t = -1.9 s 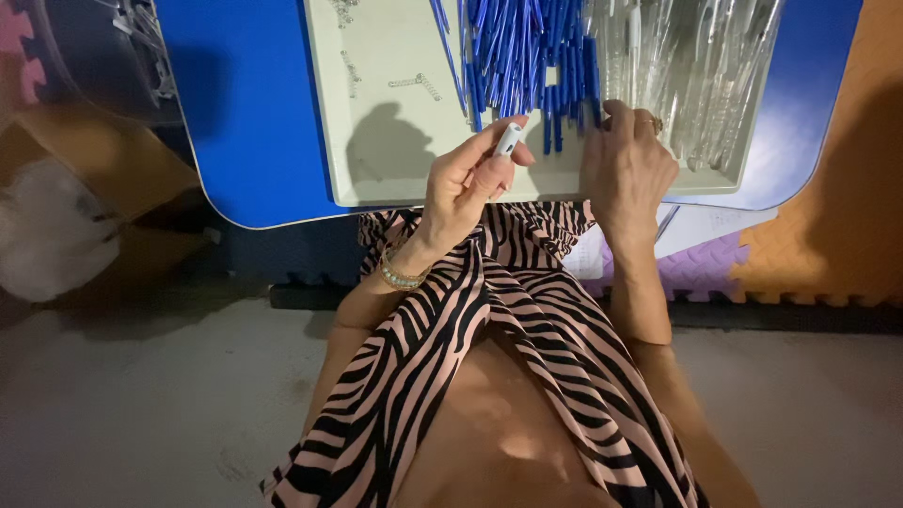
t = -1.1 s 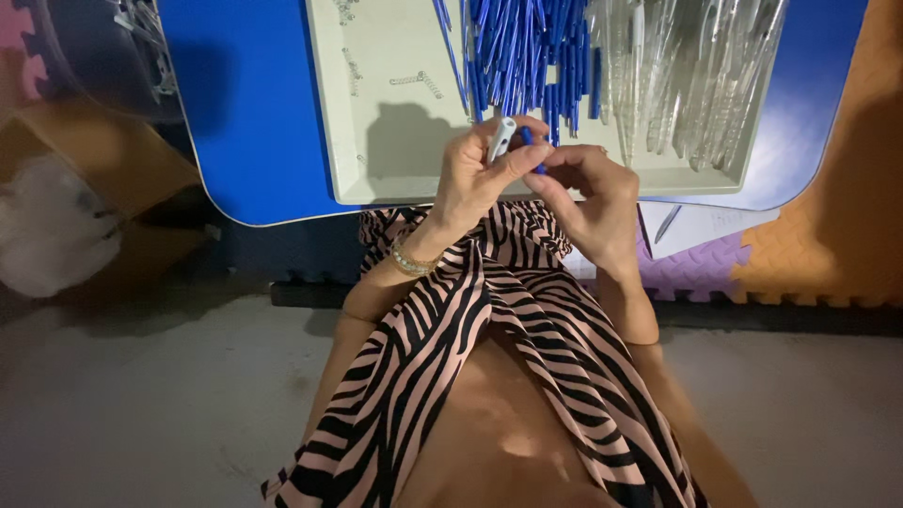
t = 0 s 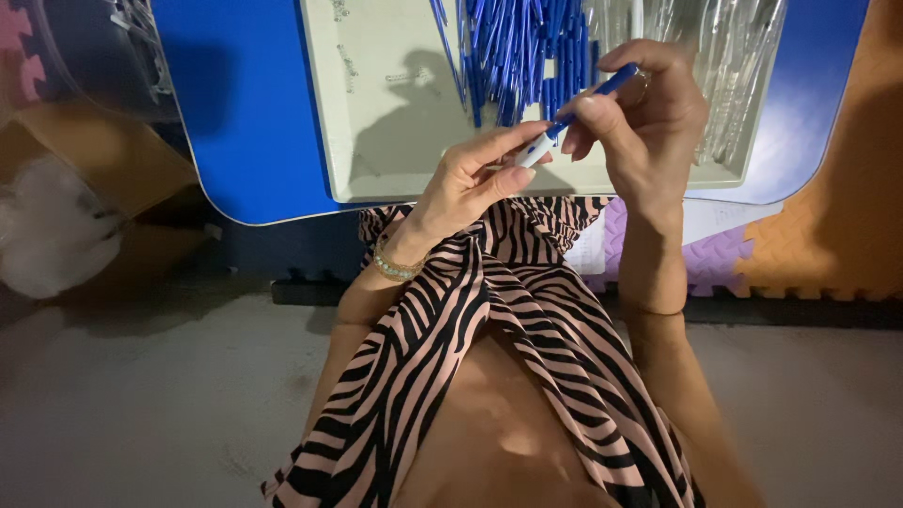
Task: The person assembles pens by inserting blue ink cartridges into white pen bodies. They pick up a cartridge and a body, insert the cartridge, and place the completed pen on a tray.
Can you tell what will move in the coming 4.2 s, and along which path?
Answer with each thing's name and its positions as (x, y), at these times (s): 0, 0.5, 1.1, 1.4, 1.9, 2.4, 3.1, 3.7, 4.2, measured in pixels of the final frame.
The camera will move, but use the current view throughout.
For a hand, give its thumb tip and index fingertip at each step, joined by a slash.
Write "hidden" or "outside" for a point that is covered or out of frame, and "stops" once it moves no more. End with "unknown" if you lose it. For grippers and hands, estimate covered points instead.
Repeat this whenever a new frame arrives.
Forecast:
short blue pen tube: (593, 97) (579, 114) (569, 122) (550, 128) (561, 125) (556, 122) (558, 122) (631, 103) (600, 103)
left hand: (529, 176)/(542, 125) (531, 177)/(543, 130) (526, 177)/(544, 136) (520, 171)/(541, 136) (520, 170)/(548, 137) (512, 171)/(538, 143) (518, 168)/(538, 136) (514, 179)/(533, 142) (512, 179)/(530, 146)
right hand: (579, 96)/(606, 68) (594, 105)/(582, 77) (553, 127)/(579, 110) (565, 117)/(563, 115) (556, 130)/(566, 115) (562, 118)/(556, 105) (571, 123)/(560, 120) (701, 56)/(675, 67) (648, 73)/(628, 65)

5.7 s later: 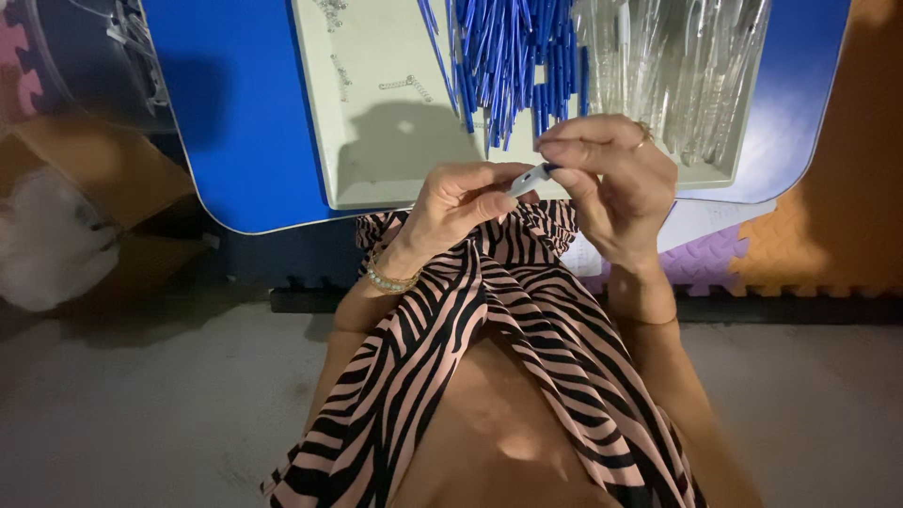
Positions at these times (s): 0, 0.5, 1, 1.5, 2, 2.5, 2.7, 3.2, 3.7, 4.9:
short blue pen tube: (550, 168) (566, 183) (561, 184) (553, 181) (618, 158) (587, 153) (582, 153) (566, 154) (556, 160) (552, 155)
right hand: (552, 162)/(546, 152) (569, 181)/(565, 168) (553, 187)/(562, 174) (558, 176)/(535, 165) (676, 130)/(655, 132) (625, 138)/(615, 125) (606, 146)/(605, 127) (576, 147)/(576, 135) (558, 159)/(558, 145) (549, 154)/(563, 151)

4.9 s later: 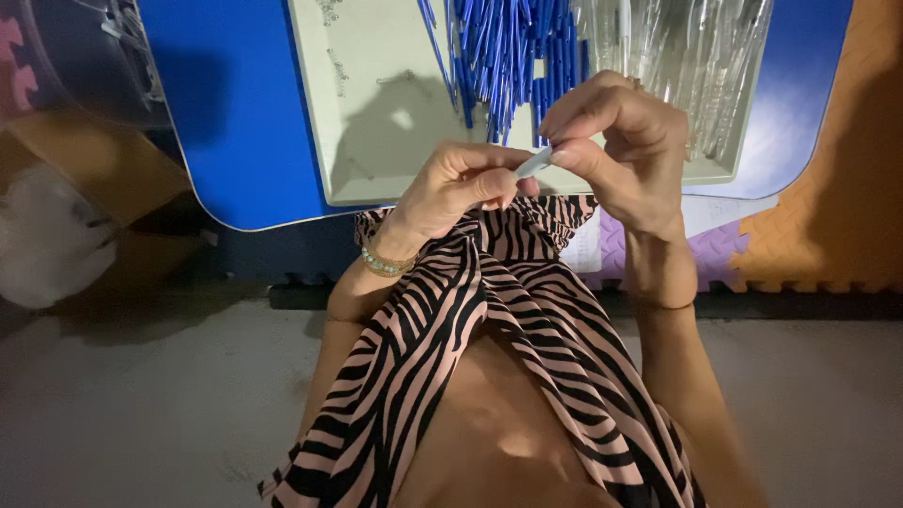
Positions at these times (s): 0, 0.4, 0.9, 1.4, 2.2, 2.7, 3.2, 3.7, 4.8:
clear pen body with white top: (526, 168) (524, 168) (508, 154) (494, 145) hidden hidden hidden hidden hidden
short blue pen tube: (552, 147) (552, 149) (526, 137) (516, 119) hidden hidden hidden hidden hidden
thin blue ink cartridge: (440, 59) (440, 59) (440, 59) (440, 59) (440, 59) (440, 59) (440, 59) hidden (406, 41)
small metal spring: (417, 81) (417, 81) (417, 81) (417, 81) (417, 81) (417, 81) hidden hidden (396, 115)
left hand: (513, 181)/(537, 164) (508, 178)/(535, 169) (495, 172)/(519, 152) (480, 171)/(501, 160) (93, 67)/(101, 74) (249, 67)/(234, 43) (415, 110)/(411, 81) (418, 51)/outside (394, 96)/(380, 68)
right hand: (548, 145)/(563, 142) (557, 137)/(542, 139) (539, 166)/(523, 120) (552, 143)/(533, 114) (547, 121)/(547, 110) (517, 128)/(521, 115) (566, 122)/(578, 105) (558, 129)/(565, 113) (467, 93)/(451, 70)

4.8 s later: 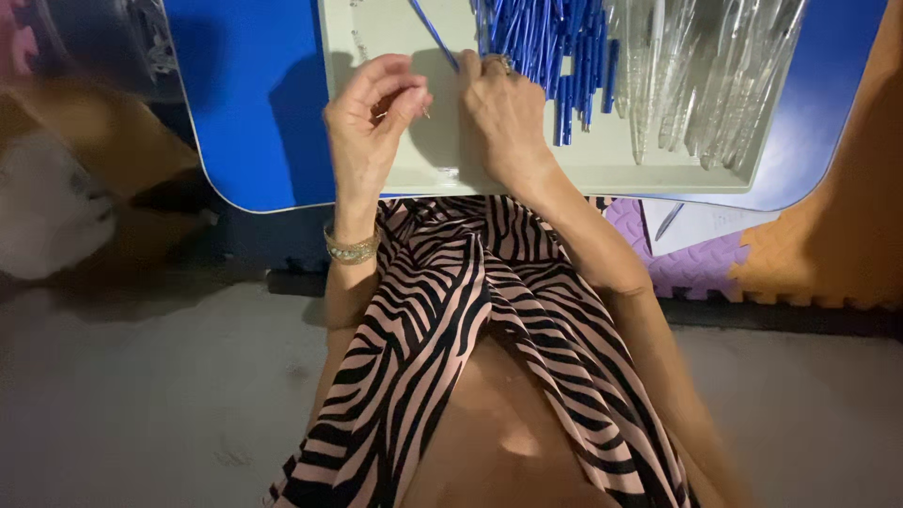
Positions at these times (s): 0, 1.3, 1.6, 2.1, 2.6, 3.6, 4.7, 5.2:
thin blue ink cartridge: (435, 34) (558, 94) (538, 129) (540, 131) (532, 104) (520, 126) (475, 110) (524, 134)
small metal spring: (425, 110) (507, 122) (524, 140) (554, 172) (567, 170) (554, 172) hidden hidden
clear pen body with white top: hidden hidden hidden hidden (625, 117) (598, 137) (534, 172) (529, 156)
left hand: (424, 91)/(412, 61) (507, 137)/(488, 84) (506, 161)/(507, 111) (558, 172)/(568, 131) (563, 155)/(559, 107) (535, 153)/(553, 147) (500, 137)/(513, 133) (528, 177)/(539, 159)
right hand: (490, 90)/(477, 66) (513, 123)/(514, 110) (522, 180)/(528, 143) (653, 137)/(671, 121) (588, 194)/(594, 183) (561, 177)/(563, 175) (550, 199)/(552, 192) (552, 187)/(558, 166)

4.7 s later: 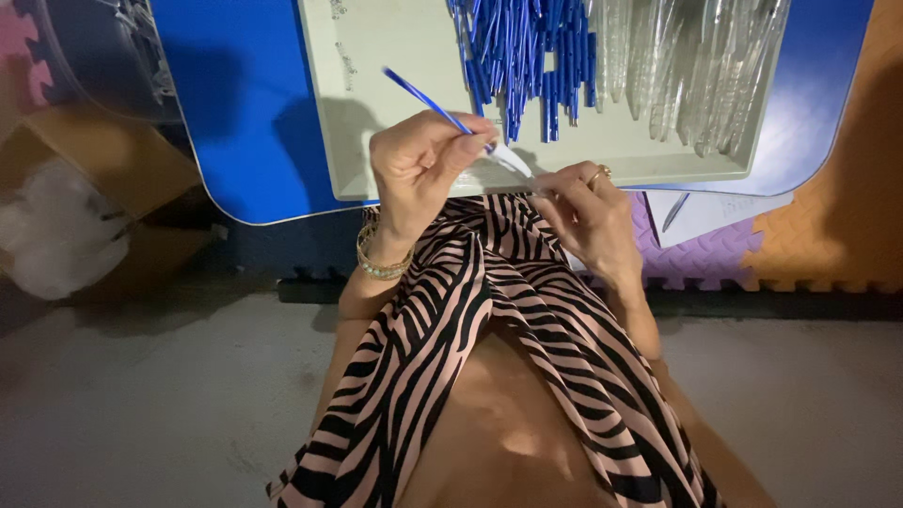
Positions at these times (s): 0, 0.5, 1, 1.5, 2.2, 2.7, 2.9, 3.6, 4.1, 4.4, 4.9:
thin blue ink cartridge: (439, 110) (496, 131) hidden hidden hidden hidden hidden hidden hidden hidden hidden
clear pen body with white top: (519, 168) (507, 152) (511, 142) (507, 148) (532, 158) (545, 162) (543, 169) (545, 181) (548, 162) (543, 151) (352, 89)
short blue pen tube: (553, 107) (553, 107) (550, 106) (549, 106) (635, 110) (620, 129) (619, 143) (627, 176) (604, 150) (584, 151) (348, 54)
left hand: (472, 135)/(484, 130) (508, 173)/(517, 155) (502, 172)/(519, 136) (504, 167)/(517, 136) (525, 176)/(535, 142) (532, 180)/(552, 140) (531, 183)/(556, 141) (538, 194)/(565, 150) (534, 174)/(567, 136) (535, 169)/(559, 120) (359, 125)/(354, 91)
right hand: (537, 195)/(538, 187) (538, 182)/(543, 161) (560, 139)/(566, 119) (554, 124)/(565, 110) (591, 138)/(667, 57) (598, 126)/(654, 79) (601, 142)/(638, 100) (589, 160)/(594, 136) (583, 140)/(592, 116) (575, 147)/(564, 114) (712, 92)/(703, 65)

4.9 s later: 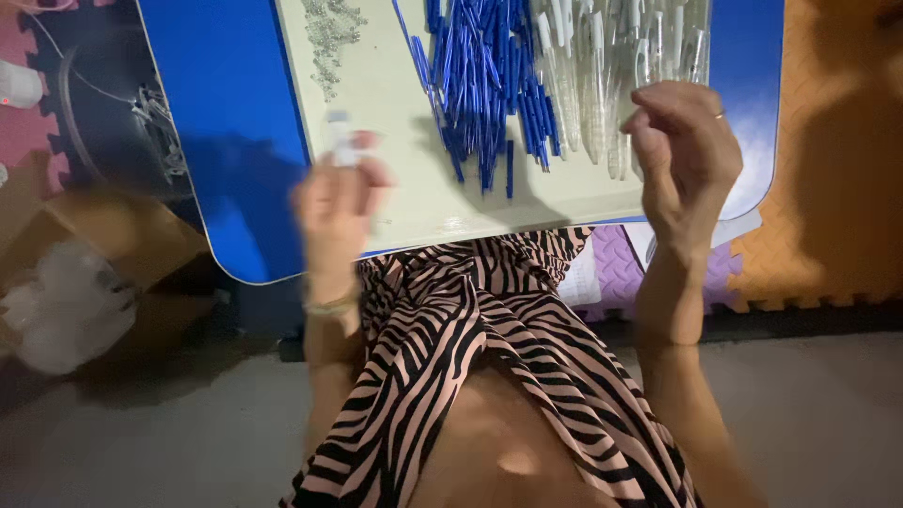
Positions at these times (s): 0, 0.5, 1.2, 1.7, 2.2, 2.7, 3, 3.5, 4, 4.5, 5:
clear pen body with white top: (343, 147) (96, 177) hidden hidden hidden hidden hidden hidden hidden hidden hidden
thin blue ink cartridge: hidden hidden hidden (455, 149) (351, 131) (351, 136) (349, 130) (307, 69) (453, 98) (491, 107) (487, 117)
small metal spring: hidden (370, 219) (370, 219) hidden hidden hidden hidden hidden (537, 88) (552, 101) (538, 115)
left hand: (350, 177)/(344, 149) (110, 177)/(117, 188) (349, 152)/(330, 119) (440, 176)/(444, 177) (363, 136)/(356, 127) (358, 138)/(354, 132) (361, 132)/(358, 128) (316, 72)/(309, 49) (451, 122)/(461, 85) (466, 126)/(480, 94) (467, 123)/(482, 102)
right hand: (643, 123)/(633, 103) (534, 164)/(540, 145) (518, 137)/(514, 133) (460, 168)/(468, 167) (383, 206)/(387, 188) (390, 198)/(382, 195) (405, 180)/(400, 179) (450, 155)/(439, 143) (567, 84)/(549, 82) (579, 96)/(564, 99) (558, 117)/(551, 111)

